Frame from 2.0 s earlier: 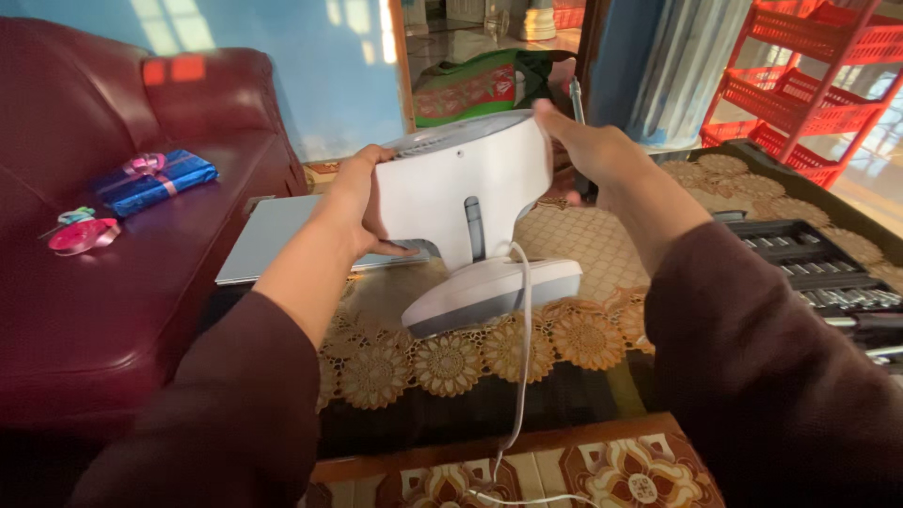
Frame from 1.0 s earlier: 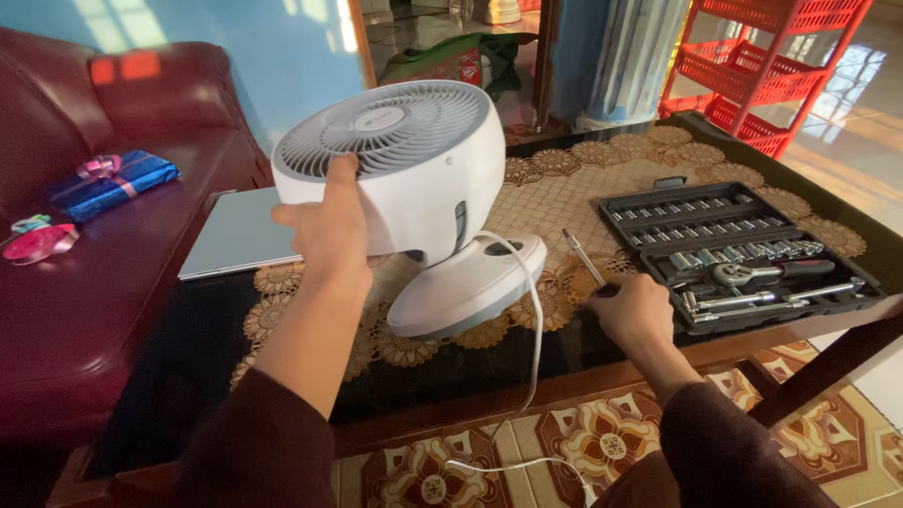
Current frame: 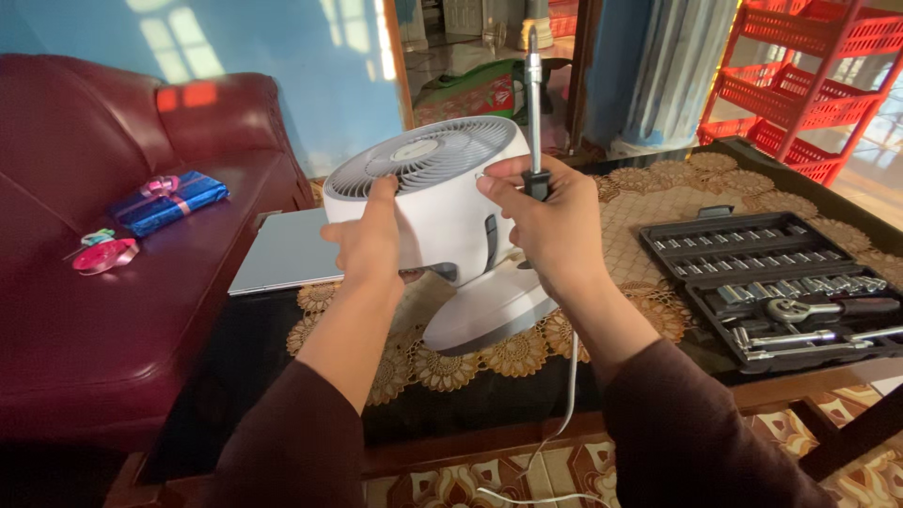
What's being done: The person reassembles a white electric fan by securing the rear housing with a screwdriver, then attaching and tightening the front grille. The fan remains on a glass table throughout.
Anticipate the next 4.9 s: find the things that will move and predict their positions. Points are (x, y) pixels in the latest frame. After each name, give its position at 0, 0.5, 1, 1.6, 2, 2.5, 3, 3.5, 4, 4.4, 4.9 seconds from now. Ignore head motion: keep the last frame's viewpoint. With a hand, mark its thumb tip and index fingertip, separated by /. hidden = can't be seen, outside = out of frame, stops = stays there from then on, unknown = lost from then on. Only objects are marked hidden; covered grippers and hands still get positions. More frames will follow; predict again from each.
black-handled screwdriver: (536, 155) (529, 160) (529, 159) (526, 172) (566, 216) (568, 219) (573, 227) (568, 229) (567, 237) (577, 232) (589, 227)
right hand: (483, 182)/(489, 179) (477, 187)/(483, 184) (481, 184)/(487, 185) (482, 190)/(497, 192) (576, 243)/(586, 212) (579, 242)/(591, 201) (581, 246)/(597, 218) (581, 246)/(590, 225) (562, 264)/(610, 231) (586, 252)/(622, 250) (605, 254)/(630, 227)

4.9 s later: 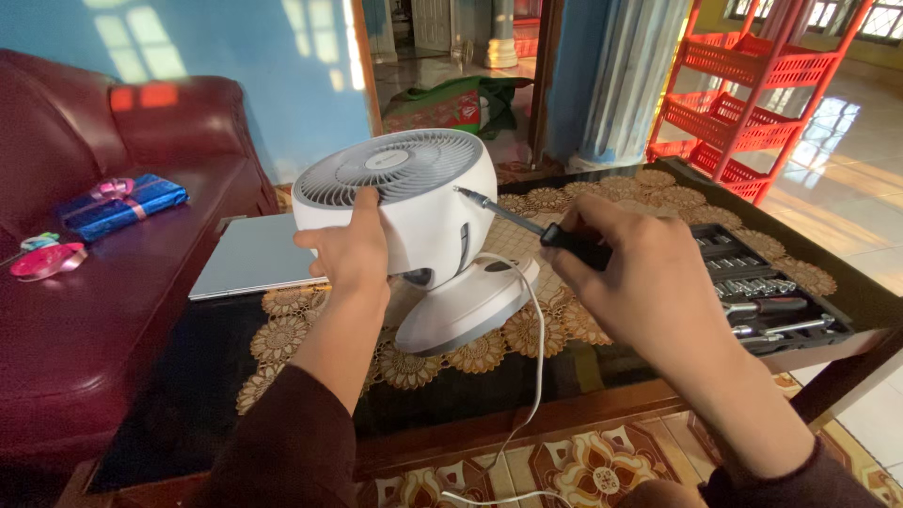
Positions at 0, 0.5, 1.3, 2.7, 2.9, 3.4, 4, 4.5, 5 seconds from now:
black-handled screwdriver: (539, 231) (535, 243) (541, 240) (560, 234) (561, 229) (556, 244) (553, 253) (559, 244) (549, 255)
small metal screw: (456, 189) (458, 191) (461, 196) (466, 203) stops
left hand: (373, 193)/(298, 241) (375, 193)/(306, 238) (380, 194)/(306, 236) (384, 200)/(299, 235) stops
right hand: (553, 256)/(575, 232) (541, 246)/(565, 275) (531, 269)/(581, 225) (566, 260)/(609, 212) (564, 250)/(607, 231) (565, 284)/(601, 246) (558, 249)/(584, 278) (565, 265)/(598, 250) (546, 277)/(592, 248)

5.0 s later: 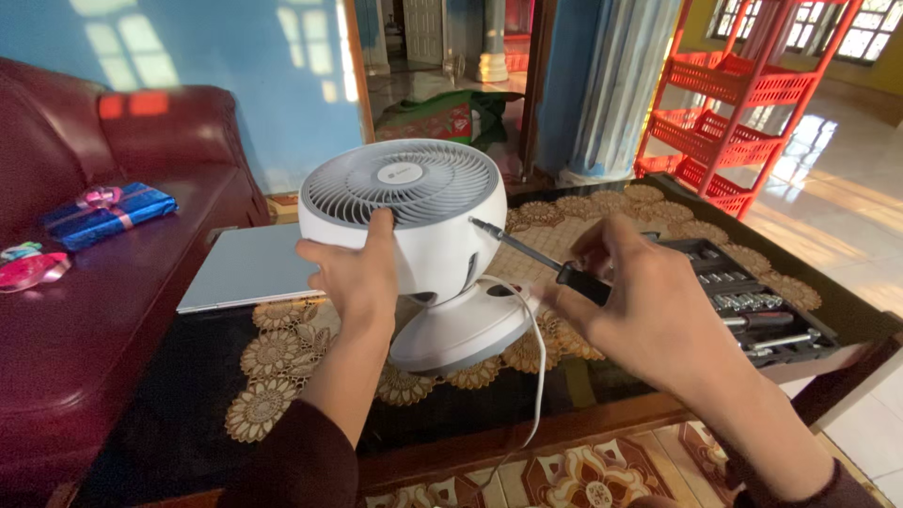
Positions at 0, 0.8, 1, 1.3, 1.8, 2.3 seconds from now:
right hand: (550, 288)/(595, 260) (554, 282)/(604, 238) (565, 273)/(600, 262) (566, 273)/(589, 270) (575, 268)/(596, 261) (579, 290)/(603, 266)

